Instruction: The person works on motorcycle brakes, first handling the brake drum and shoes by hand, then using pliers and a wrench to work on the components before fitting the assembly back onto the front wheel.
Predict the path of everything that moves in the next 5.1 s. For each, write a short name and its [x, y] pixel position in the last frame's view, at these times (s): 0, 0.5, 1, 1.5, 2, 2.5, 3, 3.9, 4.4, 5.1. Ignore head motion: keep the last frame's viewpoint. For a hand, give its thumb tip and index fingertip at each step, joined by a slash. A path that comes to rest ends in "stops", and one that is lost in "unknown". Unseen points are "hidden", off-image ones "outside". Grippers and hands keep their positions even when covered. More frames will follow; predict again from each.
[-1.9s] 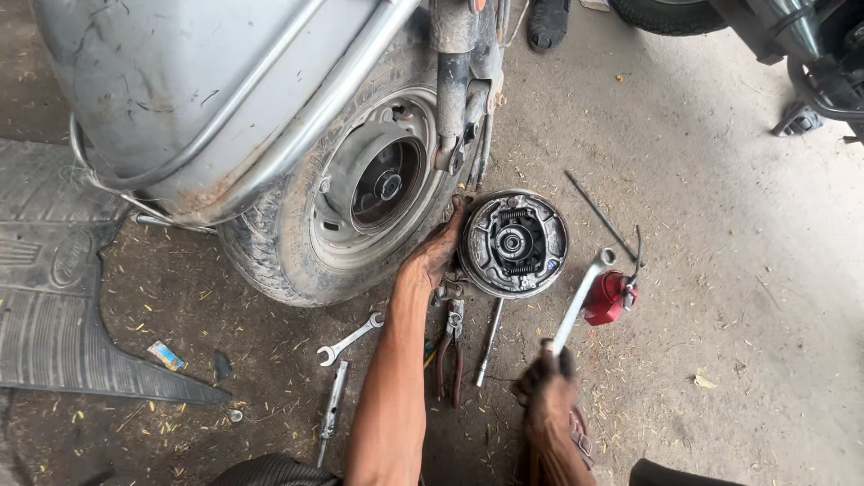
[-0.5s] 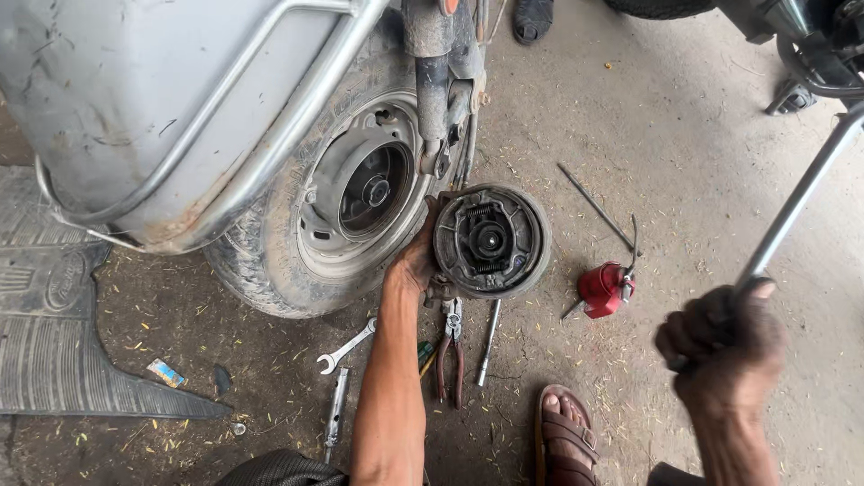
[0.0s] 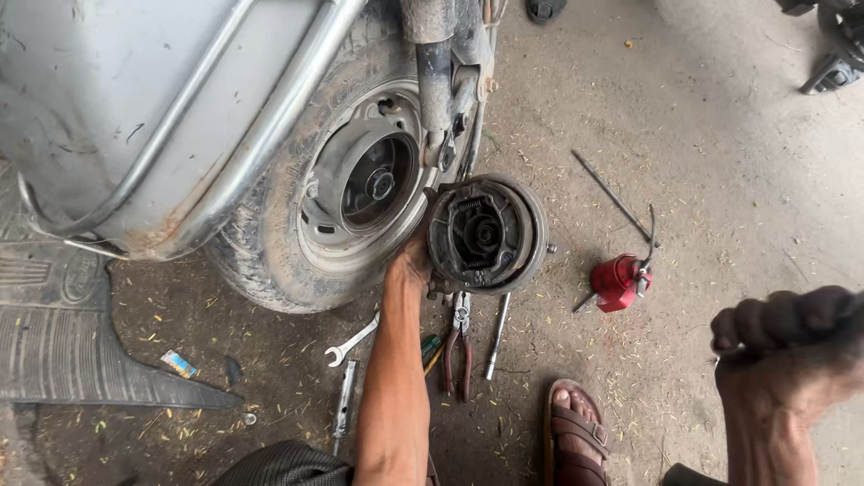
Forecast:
round brake plate with shoes: [485, 234] [495, 234] [514, 235] [509, 235] [506, 231] [487, 234] [504, 240] [506, 245] [495, 246] [496, 242]
long silver ring spanner: [688, 221] [614, 230] [600, 247] [536, 334] [573, 267] [585, 271] [773, 247] [653, 225] [616, 242] [728, 221]
left hand: [428, 200]/[467, 212] [434, 194]/[474, 203] [454, 195]/[470, 209] [472, 193]/[482, 204] [475, 198]/[477, 217] [478, 209]/[447, 208] [446, 207]/[467, 205] [453, 210]/[470, 207] [443, 206]/[464, 209] [438, 212]/[460, 216]
right hand: [861, 297]/[791, 341] [605, 285]/[582, 314] [592, 288]/[578, 319] [537, 322]/[529, 322] [541, 327]/[525, 340] [580, 309]/[566, 311] [712, 285]/[723, 267] [651, 277]/[635, 262] [642, 273]/[631, 273] [680, 269]/[669, 273]

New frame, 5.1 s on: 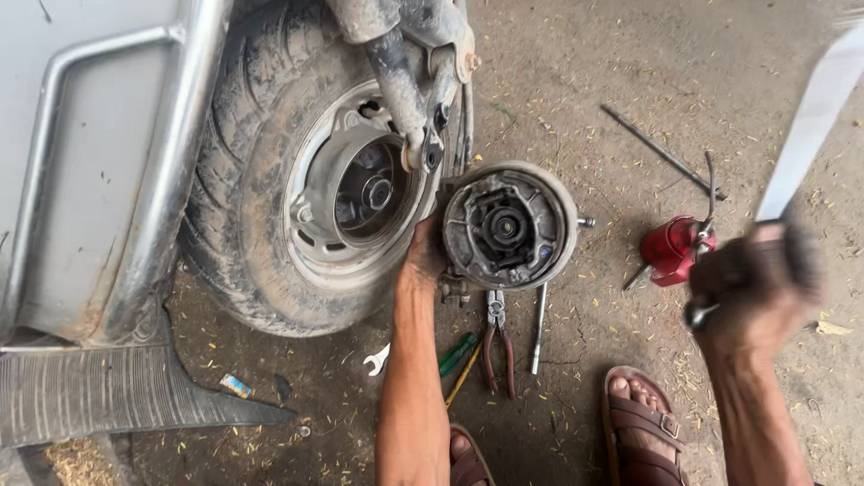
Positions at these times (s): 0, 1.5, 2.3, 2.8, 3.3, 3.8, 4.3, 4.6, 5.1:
round brake plate with shoes: [508, 225] [494, 233] [482, 223] [505, 232] [504, 230] [507, 229] [500, 221] [486, 216] [387, 220]
long silver ring spanner: [790, 175] [539, 246] [582, 242] [627, 201] [810, 262] [697, 226] [613, 250] stops
left hand: [436, 203]/[467, 201] [475, 190]/[468, 238] [455, 196]/[436, 202] [439, 198]/[467, 189] [440, 197]/[464, 192] [442, 201]/[468, 199] [424, 196]/[460, 190] [404, 213]/[414, 197] [362, 285]/[373, 255]
right hand: [725, 244]/[710, 250] [537, 296]/[525, 319] [589, 291]/[573, 290] [643, 254]/[643, 223] [802, 233]/[795, 256] [610, 284]/[614, 257] [575, 240]/[559, 249] [534, 220]/[480, 219] [409, 288]/[432, 234]

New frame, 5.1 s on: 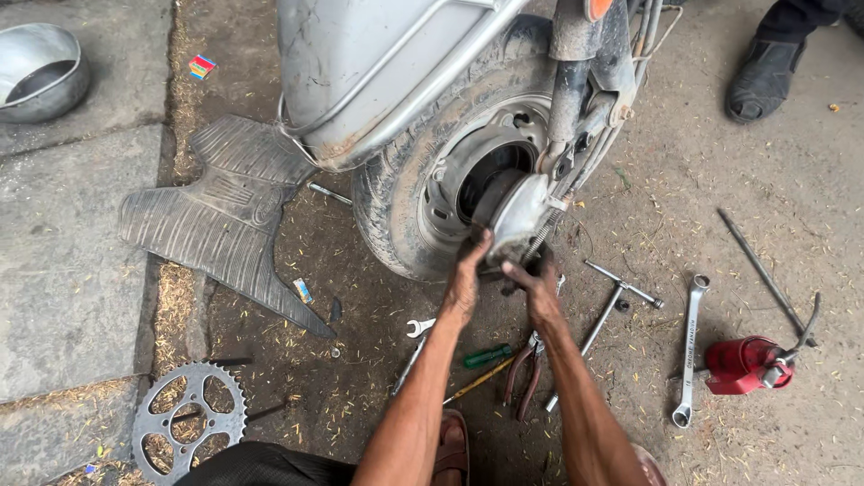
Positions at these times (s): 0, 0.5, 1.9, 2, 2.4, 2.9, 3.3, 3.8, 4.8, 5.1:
round brake plate with shoes: [513, 211] [529, 190] [589, 289] [604, 292] [552, 249] [515, 203] [512, 201] [519, 191] [510, 204] [517, 213]
scooter front wheel with dusty tyre: [475, 173] [501, 158] [469, 196] [475, 198] [477, 191] [476, 179] [479, 178] [483, 178] [490, 181] [492, 195]
left hand: [478, 243]/[486, 234] [480, 167]/[439, 113] [437, 182]/[389, 160] [445, 184]/[398, 155] [456, 169]/[412, 151] [476, 155]/[421, 143] [489, 162]/[438, 168] [508, 156]/[460, 157] [509, 159]/[461, 149] [512, 161]/[476, 168]
right hand: [505, 272]/[537, 245] [522, 232]/[535, 222] [607, 314]/[618, 289] [608, 319]/[619, 291] [550, 289]/[580, 247] [510, 249]/[539, 230] [495, 244]/[551, 231] [493, 229]/[537, 207] [495, 245]/[532, 235] [502, 246]/[507, 245]

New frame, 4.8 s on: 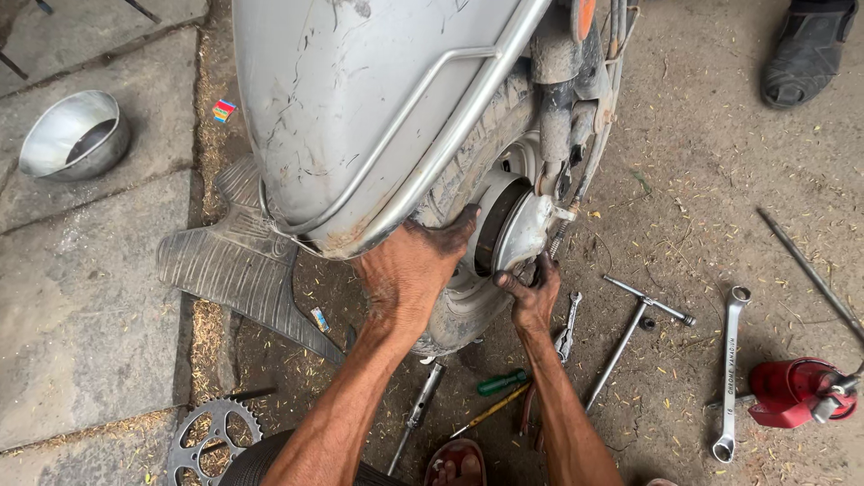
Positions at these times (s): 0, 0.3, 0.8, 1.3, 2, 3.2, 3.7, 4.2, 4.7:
round brake plate with shoes: [518, 229] [527, 237] [518, 223] [516, 222] [520, 227] [512, 229] [508, 225] [510, 217] [503, 215]
scooter front wheel with dusty tyre: [479, 223] [481, 236] [472, 238] [474, 237] [472, 247] [485, 226] [477, 217] [479, 210] [466, 204]
left hand: [481, 217]/[430, 207] [488, 216]/[452, 222] [465, 230]/[436, 226] [458, 236]/[429, 227] [453, 249]/[426, 232] [455, 242]/[432, 215] [442, 230]/[422, 201] [451, 214]/[433, 180] [493, 259]/[461, 235]
right hand: [500, 278]/[547, 257] [509, 277]/[521, 269] [504, 268]/[536, 248] [501, 270]/[535, 250] [509, 271]/[549, 250] [498, 263]/[541, 235] [461, 260]/[524, 205] [462, 251]/[528, 199] [470, 255]/[528, 194]

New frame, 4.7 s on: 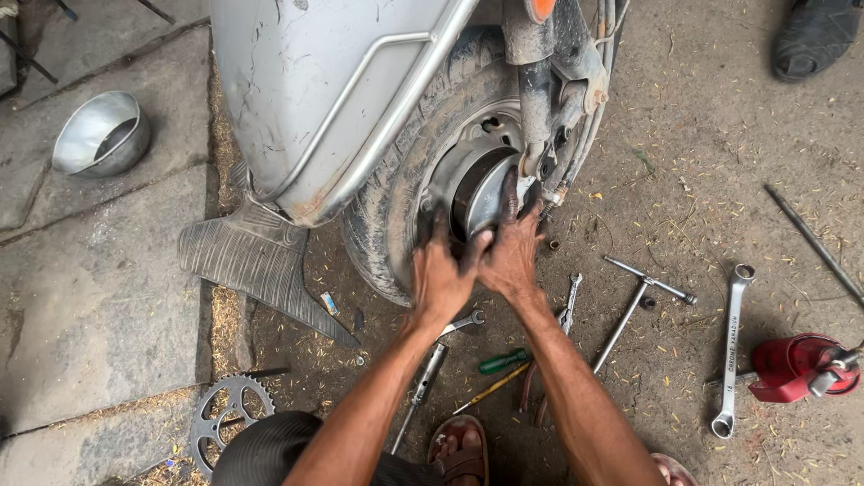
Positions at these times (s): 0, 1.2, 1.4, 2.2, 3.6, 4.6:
left hand: [479, 234]/[450, 213] [492, 181]/[459, 182] [459, 178]/[450, 185] [419, 192]/[435, 195] [460, 179]/[447, 187] [455, 169]/[445, 180]
right hand: [461, 233]/[513, 171] [521, 228]/[513, 244] [522, 227]/[517, 239] [517, 230]/[508, 247] [521, 230]/[512, 246] [524, 235]/[539, 247]

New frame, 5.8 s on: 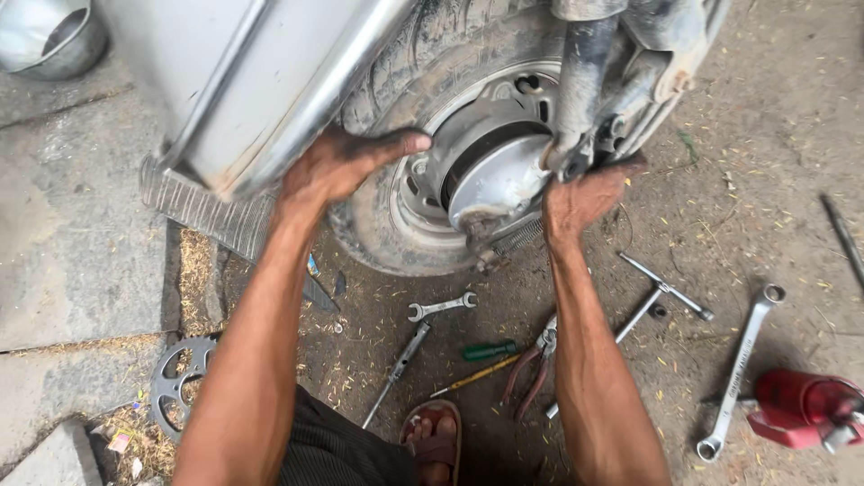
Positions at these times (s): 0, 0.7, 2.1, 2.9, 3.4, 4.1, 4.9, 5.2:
round brake plate with shoes: [499, 180] [496, 159] [441, 177] stops
long silver ring spanner: [738, 371] [738, 371] [509, 249] [540, 263] [513, 296] [478, 286] [610, 327] [586, 315]
scooter front wheel with dusty tyre: [463, 151] [454, 135] [427, 135] [434, 142] [438, 136] [430, 138] [411, 163] [443, 141]
left hand: [417, 150]/[343, 87] [410, 121]/[412, 99] [393, 114]/[414, 89] [405, 125]/[396, 81] [410, 114]/[393, 73] [409, 107]/[393, 42] [417, 146]/[349, 96] [428, 134]/[384, 174]
right hand: [573, 151]/[618, 149] [599, 151]/[647, 151] [487, 306]/[470, 312] [522, 282]/[494, 306] [464, 318]/[439, 337] [459, 327]/[444, 333] [529, 321]/[491, 327] [506, 314]/[480, 320]

